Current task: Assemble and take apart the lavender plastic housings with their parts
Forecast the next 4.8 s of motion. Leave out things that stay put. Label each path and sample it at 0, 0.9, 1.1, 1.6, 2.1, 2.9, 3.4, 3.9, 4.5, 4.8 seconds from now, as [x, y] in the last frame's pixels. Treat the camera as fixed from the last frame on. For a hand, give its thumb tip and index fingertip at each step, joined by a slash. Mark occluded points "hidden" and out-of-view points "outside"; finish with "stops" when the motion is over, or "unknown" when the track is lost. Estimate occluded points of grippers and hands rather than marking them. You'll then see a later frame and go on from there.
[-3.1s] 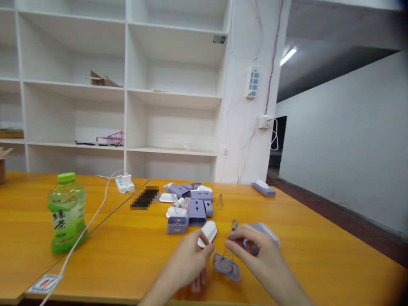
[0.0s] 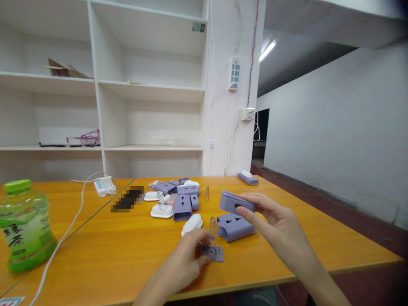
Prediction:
lavender plate with metal coil spring: [212, 252] [204, 305] hidden hidden hidden [214, 294] [200, 260] [202, 235] [209, 225] [217, 246]
short lavender base cap with oval hole: [236, 205] [219, 213] [217, 214] [224, 210] [223, 216] [219, 222] [188, 202] [160, 235] [174, 218] [176, 231]
white oval lid: [192, 225] [192, 225] [192, 225] [192, 225] [192, 225] [192, 225] [192, 225] [192, 225] [200, 212] [199, 214]
left hand: [207, 259]/[211, 239] [230, 244]/[229, 253] [230, 242]/[230, 249] [229, 247]/[227, 245] [228, 244]/[228, 243] [224, 242]/[226, 243] [200, 216]/[199, 222] [187, 223]/[191, 220] [193, 213]/[195, 214] [187, 222]/[192, 238]
right hand: [239, 209]/[237, 197] [228, 208]/[221, 203] [228, 210]/[221, 204] [236, 209]/[229, 201] [235, 214]/[225, 209] [231, 216]/[221, 214] [242, 214]/[235, 204] [239, 243]/[226, 216] [230, 245]/[223, 218] [238, 244]/[229, 217]

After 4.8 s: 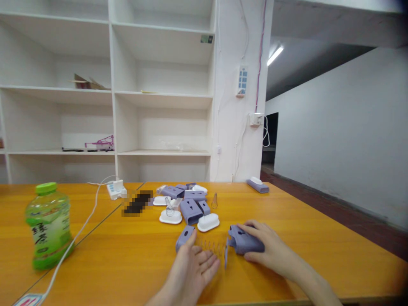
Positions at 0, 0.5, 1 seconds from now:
short lavender base cap with oval hole: [185, 238] [191, 244] [188, 244]
lavender housing with white top: [247, 241] [250, 245] [238, 251]
left hand: [197, 229]/[201, 246] [203, 263]/[208, 234] [199, 248]/[202, 246]
right hand: [249, 257]/[238, 226] [254, 267]/[243, 229] [245, 274]/[234, 233]

